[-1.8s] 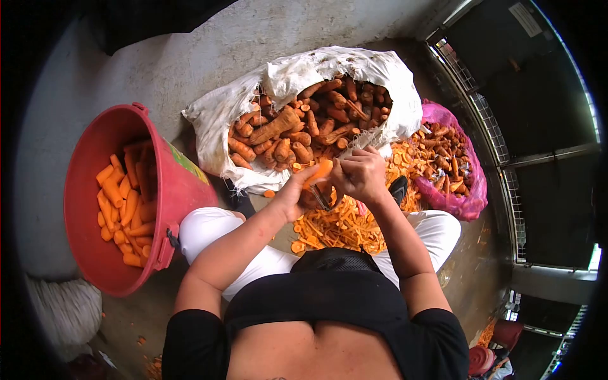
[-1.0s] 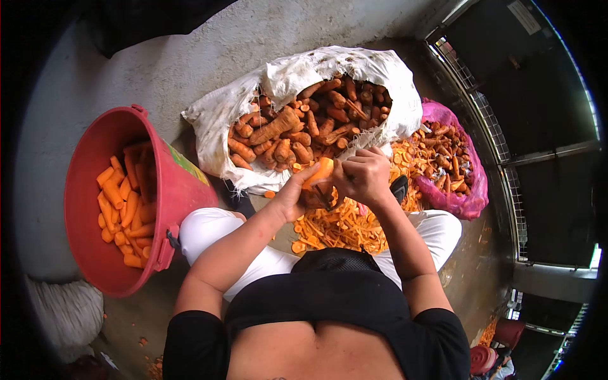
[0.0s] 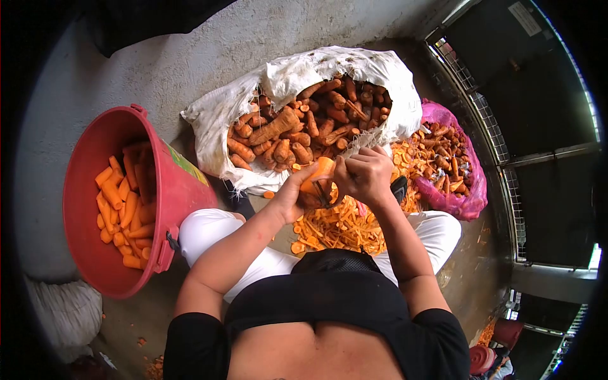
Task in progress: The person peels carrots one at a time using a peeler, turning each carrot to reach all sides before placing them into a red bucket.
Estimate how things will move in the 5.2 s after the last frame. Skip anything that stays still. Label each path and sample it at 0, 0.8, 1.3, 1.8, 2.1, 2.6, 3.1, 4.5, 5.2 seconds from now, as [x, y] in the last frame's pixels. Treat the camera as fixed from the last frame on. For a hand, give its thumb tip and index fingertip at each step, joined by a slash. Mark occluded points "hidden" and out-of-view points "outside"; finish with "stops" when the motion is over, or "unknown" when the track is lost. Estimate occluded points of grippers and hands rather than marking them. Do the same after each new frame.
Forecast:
Y-shaped metal peeler: [329, 190] [338, 186] [322, 191] [356, 157] [323, 198] [361, 158] [324, 197] [327, 186] [330, 195]
right hand: [342, 159]/[357, 177] [353, 157]/[359, 174] [336, 160]/[347, 173] [375, 146]/[374, 161] [339, 165]/[349, 179] [377, 146]/[375, 158] [338, 167]/[350, 181] [332, 158]/[337, 165] [345, 168]/[354, 183]

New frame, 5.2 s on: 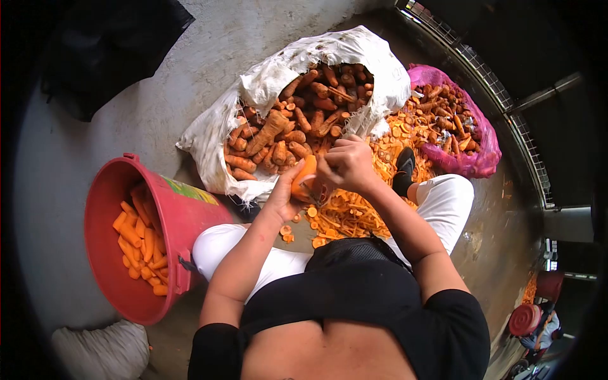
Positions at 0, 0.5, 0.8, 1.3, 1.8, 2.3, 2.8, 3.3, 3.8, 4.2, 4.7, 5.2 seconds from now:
thick stubby carrot: [305, 179] [307, 184] [304, 178] [310, 188] [303, 178] [306, 180] [311, 191] [310, 191] [306, 181] [309, 187] [304, 178] [311, 183]
Y-shaped metal peeler: [314, 188] [353, 135] [320, 187] [350, 137] [314, 193] [338, 148] [334, 156] [328, 177] [329, 166] [370, 125] [321, 190] [356, 141]
left hand: [302, 159]/[316, 164] [301, 166]/[319, 171] [296, 158]/[310, 163] [302, 167]/[322, 175] [298, 161]/[313, 165] [298, 160]/[319, 168] [304, 170]/[321, 178] [305, 165]/[322, 174] [295, 155]/[317, 164] [300, 162]/[322, 171] [298, 159]/[314, 165] [303, 162]/[326, 172]
right hand: [321, 158]/[335, 170] [360, 119]/[367, 131] [326, 158]/[333, 168] [356, 119]/[363, 131] [320, 165]/[334, 175] [353, 127]/[353, 142] [345, 135]/[356, 149] [334, 146]/[344, 160] [340, 140]/[343, 151] [382, 112]/[387, 124] [324, 163]/[336, 171] [369, 126]/[372, 139]

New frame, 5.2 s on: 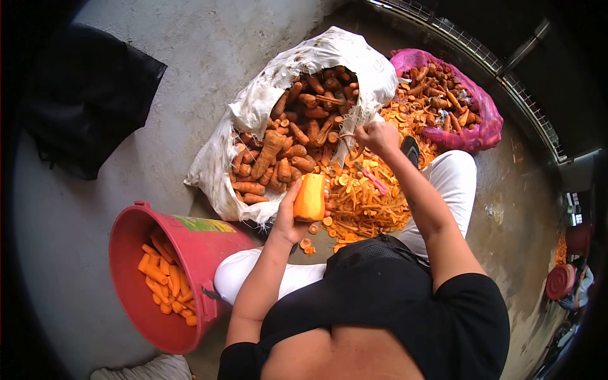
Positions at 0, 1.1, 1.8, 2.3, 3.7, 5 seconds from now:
thick stubby carrot: [310, 198] [313, 197] [311, 199] [317, 213] [303, 199] [309, 176]
Y-shaped metal peeler: [350, 144] [324, 200] [346, 150] [347, 141] [317, 195] [371, 154]
left hand: [298, 179]/[322, 183] [299, 177]/[319, 181] [302, 181]/[322, 183] [307, 186]/[337, 192] [288, 176]/[306, 179] [296, 163]/[300, 166]
right hand: [358, 126]/[365, 139] [324, 173]/[334, 182] [358, 135]/[361, 149] [362, 123]/[369, 136] [324, 171]/[337, 178] [375, 158]/[383, 156]

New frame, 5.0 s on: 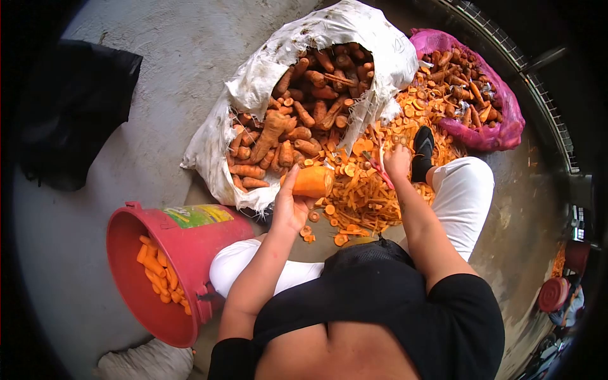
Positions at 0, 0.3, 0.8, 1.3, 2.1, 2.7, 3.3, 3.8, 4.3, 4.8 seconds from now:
thick stubby carrot: [309, 181] [310, 180] [312, 170] [304, 165] [329, 207] [322, 187] [326, 196] [317, 202] stops
pink-handled knife: [382, 174] [376, 165] [380, 171] [385, 180] [331, 167] [366, 190] [352, 210] [341, 216] stops
left hand: [293, 168]/[300, 168] [291, 164]/[303, 168] [290, 156]/[312, 161] [281, 157]/[304, 158] [349, 230]/[341, 209] [332, 197]/[313, 178] [332, 207]/[314, 189] [325, 212]/[305, 194] [325, 210]/[303, 194] [329, 210]/[309, 197]
right hand: [386, 151]/[396, 150] [380, 173]/[385, 167] [383, 175]/[391, 170] [389, 184]/[391, 187] [331, 174]/[314, 155] [367, 191]/[358, 189] [355, 210]/[356, 212] [346, 216]/[347, 213] stops

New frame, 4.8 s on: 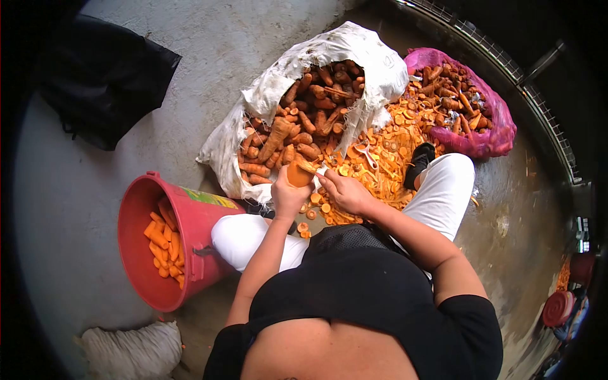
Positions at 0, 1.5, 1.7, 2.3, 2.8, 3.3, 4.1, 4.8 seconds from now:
thick stubby carrot: [300, 173] [308, 177] [309, 178] [307, 186] [306, 192] [312, 176] [307, 177] [314, 172]
pink-handled knife: [319, 175] [324, 178] [322, 179] [317, 185] [320, 188] [322, 179] [369, 150] [324, 171]
left hand: [313, 179]/[297, 169] [316, 193]/[315, 179] [317, 193]/[316, 179] [306, 200]/[313, 188] [295, 207]/[314, 203] [315, 189]/[305, 173] [314, 190]/[305, 170] [284, 179]/[266, 158]
right hand: [322, 180]/[328, 182] [327, 188]/[335, 189] [327, 189]/[334, 189] [323, 192]/[328, 189] [324, 196]/[332, 193] [324, 185]/[336, 184] [371, 147]/[369, 164] [305, 187]/[306, 160]

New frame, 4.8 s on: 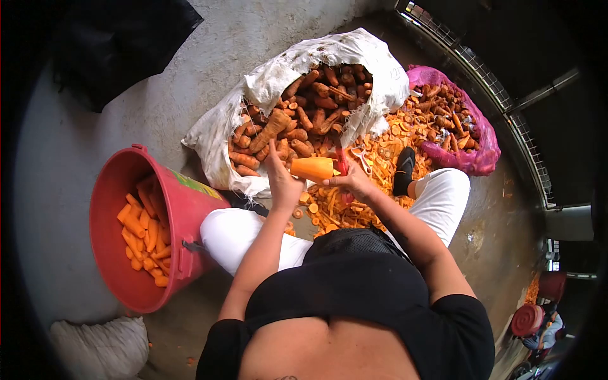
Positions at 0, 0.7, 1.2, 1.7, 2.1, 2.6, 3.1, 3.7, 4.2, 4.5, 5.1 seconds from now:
thick stubby carrot: [313, 169] [328, 151] [213, 129] [164, 205] stops
pink-handled knife: [343, 167] [335, 153] [166, 142] [146, 104] [296, 70] [357, 108] [337, 92] [309, 73] [322, 70] [333, 59] [351, 124]
long unpeeled carrot: hidden hidden hidden hidden hidden hidden hidden hidden [310, 90] [306, 96] [305, 140]
left hand: [296, 171]/[281, 145] [285, 157]/[298, 160] [293, 138]/[299, 136] [299, 140]/[304, 141] [300, 141]/[307, 144] [331, 149]/[331, 149] [319, 137]/[321, 141] [300, 140]/[303, 140] [298, 137]/[302, 138] [259, 127]/[267, 131] [306, 158]/[293, 146]
right hand: [323, 182]/[324, 154] [322, 160]/[322, 162] [158, 152]/[169, 168] [128, 118]/[151, 114] [285, 78]/[291, 86] [348, 112]/[346, 114] [331, 98]/[333, 99] [308, 78]/[314, 69] [316, 79]/[326, 78] [321, 76]/[320, 70] [351, 120]/[345, 130]

